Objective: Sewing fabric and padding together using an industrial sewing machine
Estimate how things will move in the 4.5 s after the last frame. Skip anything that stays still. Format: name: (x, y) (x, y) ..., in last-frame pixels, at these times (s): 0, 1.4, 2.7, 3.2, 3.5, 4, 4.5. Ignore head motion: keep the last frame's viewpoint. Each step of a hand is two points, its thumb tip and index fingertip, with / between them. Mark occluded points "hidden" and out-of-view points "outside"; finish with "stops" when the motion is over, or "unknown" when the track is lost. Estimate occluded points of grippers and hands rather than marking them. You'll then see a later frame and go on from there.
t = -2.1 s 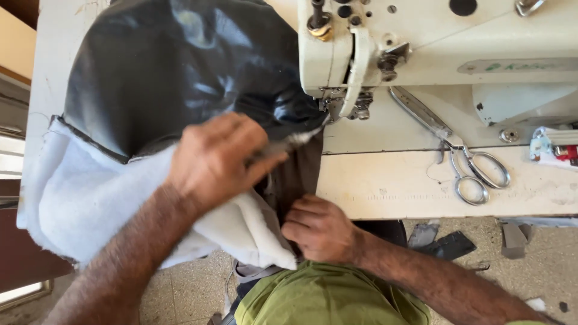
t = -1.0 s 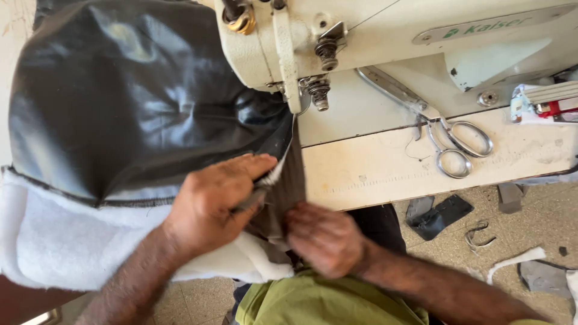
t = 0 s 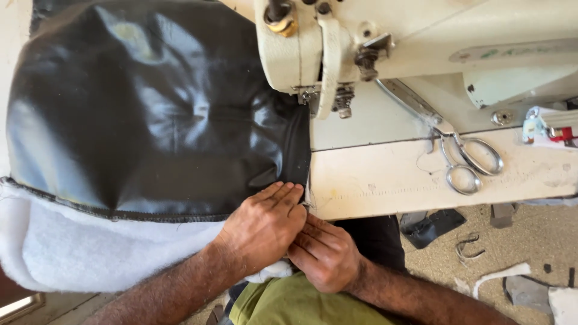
black vinyl cover with white padding and brown fabric: (155, 179) (150, 165) (177, 187) (176, 191) (174, 195) (164, 196) (167, 197)
left hand: (293, 218)/(294, 215) (311, 152)/(310, 151) (267, 183)/(268, 193) (266, 184)/(267, 202) (256, 184)/(263, 193) (278, 206)/(264, 204) (270, 202)/(267, 207)
right hand: (289, 249)/(286, 242) (297, 191)/(299, 198) (280, 270)/(287, 220) (251, 272)/(276, 259) (232, 312)/(233, 308) outside (316, 251)/(312, 239)

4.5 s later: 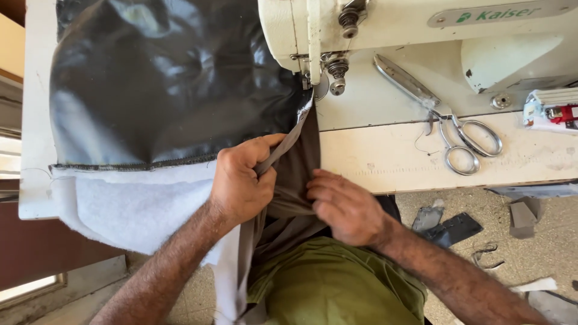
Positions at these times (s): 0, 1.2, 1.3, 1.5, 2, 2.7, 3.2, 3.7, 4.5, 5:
black vinyl cover with white padding and brown fabric: (181, 155) (179, 151) (177, 153) (176, 150) (176, 140) (169, 128) (177, 129) (181, 105) (183, 118) (172, 113)
left hand: (270, 168)/(267, 170) (307, 190)/(314, 175) (309, 188)/(313, 177) (309, 184)/(312, 177) (307, 162)/(312, 155) (285, 142)/(286, 123) (77, 121)/(65, 146) (80, 74)/(30, 68) (264, 174)/(268, 175) (236, 138)/(241, 136)
right hand: (311, 214)/(309, 207) (313, 210)/(307, 211) (308, 208)/(303, 207) (307, 204)/(305, 202) (308, 178)/(302, 183) (298, 151)/(298, 150) (297, 155)/(299, 148) (303, 169)/(298, 171) (288, 184)/(289, 180) (282, 190)/(288, 192)

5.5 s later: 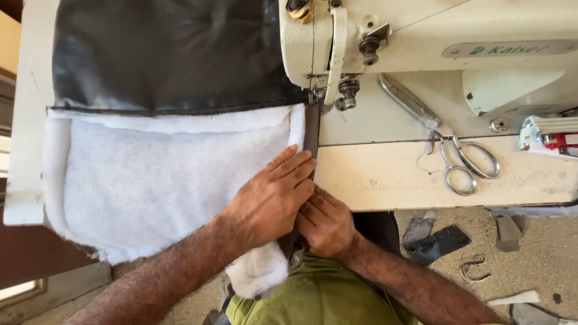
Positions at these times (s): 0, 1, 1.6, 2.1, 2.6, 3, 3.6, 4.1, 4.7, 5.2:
black vinyl cover with white padding and brown fabric: (181, 122) (172, 117) (168, 102) (169, 101) (179, 110) (174, 116) (176, 102) (171, 100) (172, 97) (173, 94)
left hand: (307, 188)/(310, 186) (291, 184)/(309, 168) (316, 140)/(317, 136) (304, 154)/(305, 144) (258, 210)/(268, 205) (230, 150)/(229, 140) (283, 210)/(293, 197) (286, 202)/(298, 191) (302, 171)/(317, 136) (284, 160)/(302, 121)
right hand: (289, 209)/(288, 206) (296, 194)/(293, 196) (297, 166)/(301, 166) (295, 175)/(296, 170) (292, 186)/(293, 183) (286, 180)/(292, 181) (296, 184)/(297, 190) (314, 152)/(307, 150) (316, 153)/(311, 153) (305, 155)/(305, 153)

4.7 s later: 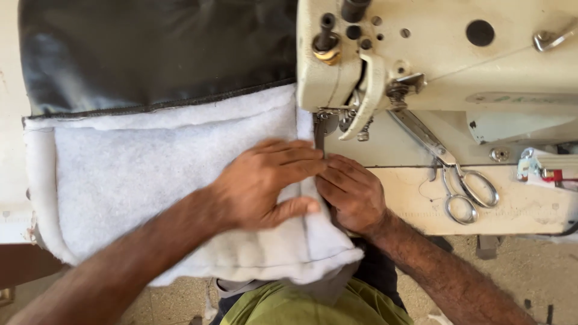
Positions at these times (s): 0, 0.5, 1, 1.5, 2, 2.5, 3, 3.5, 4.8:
black vinyl cover with white padding and brown fabric: (170, 119) (169, 111) (171, 102) (157, 95) (170, 88) (172, 87) (164, 89) (161, 92) (170, 98)
left hand: (313, 209)/(326, 166) (288, 187)/(307, 144) (288, 159)/(304, 123) (294, 147)/(304, 107) (302, 241)/(319, 221) (296, 170)/(304, 162) (305, 164)/(293, 163) (295, 167)/(295, 157) (289, 155)/(301, 147)
right hand: (322, 182)/(316, 179) (310, 182)/(309, 178) (310, 158)/(310, 155) (314, 150)/(311, 143) (295, 209)/(286, 188) (294, 192)/(288, 187) (318, 139)/(314, 144) (324, 138)/(314, 151) (310, 148)/(302, 143)

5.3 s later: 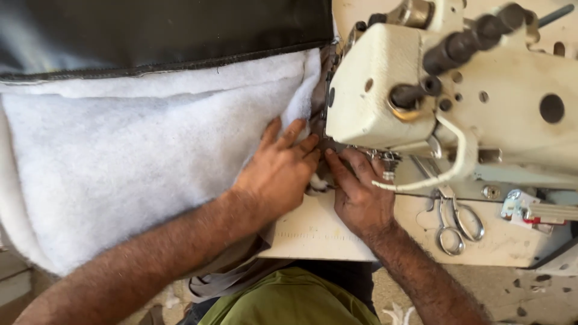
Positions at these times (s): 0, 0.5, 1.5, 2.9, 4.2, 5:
black vinyl cover with white padding and brown fabric: (158, 99) (160, 87) (163, 87) (163, 90) (167, 94) (153, 101)
left hand: (304, 172)/(320, 152) (298, 167)/(314, 166) (307, 170)/(313, 171) (303, 158)/(313, 138) (295, 167)/(302, 165) (284, 163)/(296, 164)
right hand: (340, 169)/(327, 151) (310, 192)/(320, 196) (314, 193)/(315, 197) (319, 183)/(325, 177) (305, 206)/(314, 183) (317, 168)/(315, 168)

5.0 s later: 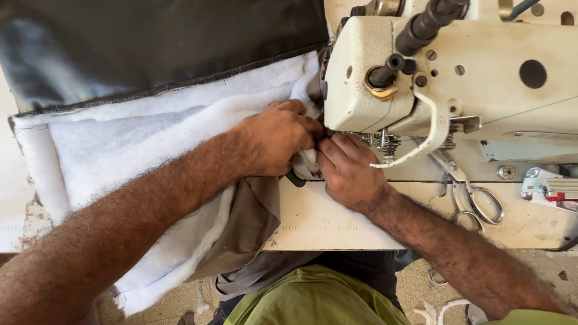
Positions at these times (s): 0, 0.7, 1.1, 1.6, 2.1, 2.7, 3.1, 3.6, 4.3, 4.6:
black vinyl cover with white padding and brown fabric: (167, 108) (167, 111) (169, 112) (175, 116) (169, 119) (172, 119) (169, 121) (175, 119) (176, 110) (176, 115)
left hand: (291, 157)/(302, 156) (290, 152)/(305, 151) (301, 168)/(309, 159) (306, 174)/(311, 159) (310, 164)/(312, 150) (308, 161)/(308, 147) (297, 150)/(307, 140) (288, 137)/(314, 129) (292, 162)/(302, 163) (298, 162)/(299, 164)
right hand: (321, 156)/(320, 158) (320, 155)/(319, 153) (327, 172)/(331, 158) (331, 169)/(330, 158) (338, 159)/(328, 142) (311, 187)/(310, 178) (319, 170)/(312, 164) (313, 166)/(304, 162) (314, 182)/(319, 187) (315, 183)/(320, 186)

